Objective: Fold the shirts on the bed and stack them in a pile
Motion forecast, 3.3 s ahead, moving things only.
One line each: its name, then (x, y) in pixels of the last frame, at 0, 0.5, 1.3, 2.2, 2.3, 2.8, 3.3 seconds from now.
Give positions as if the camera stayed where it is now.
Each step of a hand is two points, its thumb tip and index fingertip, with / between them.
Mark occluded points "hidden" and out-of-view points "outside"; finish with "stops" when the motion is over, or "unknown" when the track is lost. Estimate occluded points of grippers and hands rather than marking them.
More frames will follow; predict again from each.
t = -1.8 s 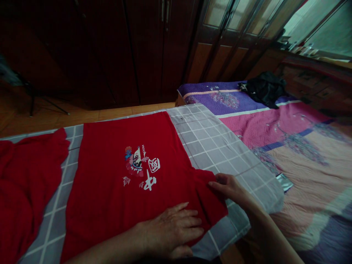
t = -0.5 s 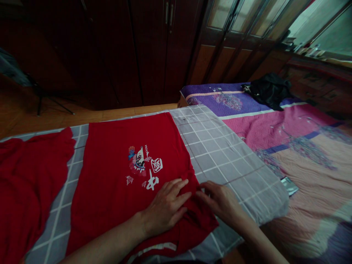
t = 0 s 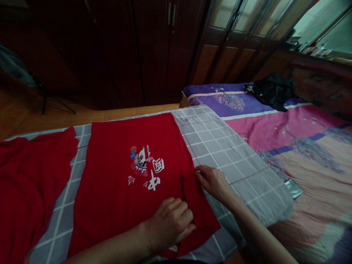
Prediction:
red printed T-shirt: (139, 178) (138, 178) (139, 179) (140, 179) (139, 179) (143, 180) (143, 184)
left hand: (192, 227)/(186, 222) (192, 233)/(189, 233) (197, 226)/(196, 227) (214, 248)/(217, 215) (214, 246)/(219, 216) (174, 229)/(181, 204) (99, 248)/(109, 230)
right hand: (197, 172)/(194, 171) (194, 175)/(192, 170) (197, 172)/(195, 172) (197, 170)/(194, 165) (189, 173)/(190, 158) (178, 186)/(178, 164) (180, 199)/(176, 177)

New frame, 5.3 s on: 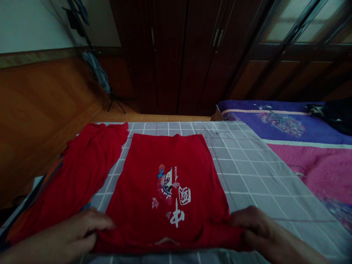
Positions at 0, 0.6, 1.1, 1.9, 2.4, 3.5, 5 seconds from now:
red printed T-shirt: (168, 191) (170, 162) (169, 164) (171, 163) (171, 162) (173, 162) (173, 164)
right hand: (246, 237)/(238, 245) (202, 137)/(200, 137) (204, 137)/(204, 134) (204, 138)/(205, 135) (205, 137)/(206, 135) (220, 178)/(223, 164) (185, 155)/(190, 142)

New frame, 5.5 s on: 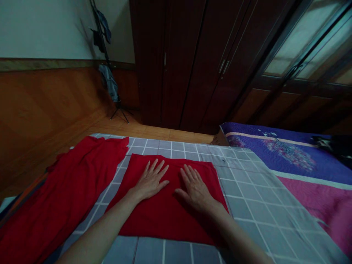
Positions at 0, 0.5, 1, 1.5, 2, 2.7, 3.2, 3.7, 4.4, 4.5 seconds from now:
right hand: (176, 190)/(181, 170) (184, 174)/(192, 161) (191, 177)/(200, 164) (201, 189)/(206, 174) (202, 189)/(207, 174) (206, 188)/(209, 175) (222, 205)/(226, 203) (221, 213)/(231, 227) (221, 215)/(226, 225) (221, 215)/(226, 225)

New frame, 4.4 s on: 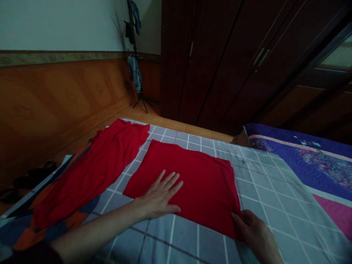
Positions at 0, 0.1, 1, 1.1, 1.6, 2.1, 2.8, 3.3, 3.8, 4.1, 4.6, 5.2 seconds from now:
red printed T-shirt: (188, 185) (189, 184) (187, 186) (187, 185) (186, 185) (185, 183) (183, 185) (186, 186) (187, 184) (173, 177) (165, 170) (166, 173)
left hand: (178, 212)/(184, 184) (157, 203)/(161, 177) (158, 162)/(161, 162) (159, 162)/(161, 164) (163, 154)/(164, 158) (221, 149)/(225, 143) (223, 169)/(222, 155) (174, 155)/(173, 142) (156, 173)/(159, 159) (144, 158)/(152, 156) (146, 160)/(150, 153) (163, 152)/(168, 143)
right hand: (233, 211)/(237, 222) (233, 211)/(237, 222) (233, 212)/(237, 223) (233, 212)/(238, 224) (233, 212)/(237, 223) (235, 212)/(240, 224) (235, 213)/(238, 223) (235, 213)/(238, 220) (235, 198)/(231, 194) (193, 165)/(197, 156) (142, 178)/(141, 171) (142, 196)/(134, 184)

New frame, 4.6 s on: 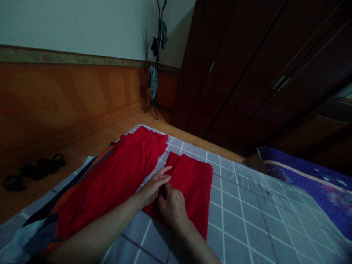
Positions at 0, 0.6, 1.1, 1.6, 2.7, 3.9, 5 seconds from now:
red printed T-shirt: (188, 191) (189, 195) (183, 191) (181, 188) (182, 191) (193, 227) (188, 214)
left hand: (170, 177)/(171, 167) (186, 170)/(190, 160) (176, 164)/(180, 155) (174, 163)/(180, 155) (153, 196)/(154, 174) (162, 240)/(161, 245) outside
right hand: (164, 195)/(161, 187) (164, 219)/(156, 202) (155, 216)/(147, 202) (160, 215)/(155, 215) (202, 240)/(197, 231) outside (211, 179)/(201, 176)

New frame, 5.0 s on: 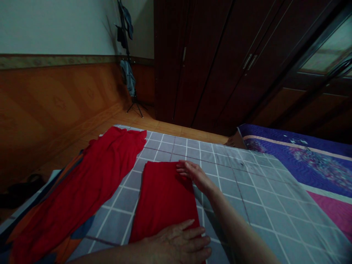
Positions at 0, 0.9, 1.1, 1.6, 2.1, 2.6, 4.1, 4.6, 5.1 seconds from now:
red printed T-shirt: (166, 202) (166, 209) (166, 209) (166, 209) (166, 209) (166, 209) (179, 214) (349, 260) (305, 233)
left hand: outside/(211, 254) (159, 216)/(161, 187) (167, 207)/(170, 182) (177, 182)/(181, 166) (170, 196)/(175, 174) (140, 178)/(139, 167) unknown
right hand: (184, 165)/(178, 163) (172, 238)/(174, 195) (172, 239)/(172, 198) (172, 238)/(172, 198) (172, 238)/(172, 198) (171, 236)/(171, 198) (207, 248)/(214, 243) outside unknown

